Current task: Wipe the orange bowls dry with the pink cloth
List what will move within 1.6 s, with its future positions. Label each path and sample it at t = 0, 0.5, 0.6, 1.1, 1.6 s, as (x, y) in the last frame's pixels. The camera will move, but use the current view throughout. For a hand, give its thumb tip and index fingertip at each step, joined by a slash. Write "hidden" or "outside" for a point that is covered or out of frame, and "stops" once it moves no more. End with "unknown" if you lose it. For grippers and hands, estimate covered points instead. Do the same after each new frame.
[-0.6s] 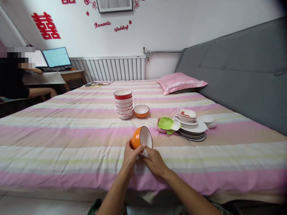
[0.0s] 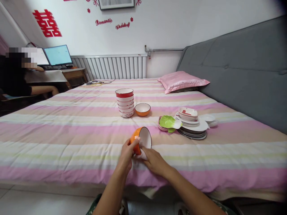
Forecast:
pink cloth: (143, 153) (147, 147) (148, 145) (143, 155) (160, 135)
right hand: (140, 159)/(136, 151) (141, 150)/(139, 145) (142, 146)/(140, 141) (144, 161)/(137, 149) (157, 132)/(156, 129)

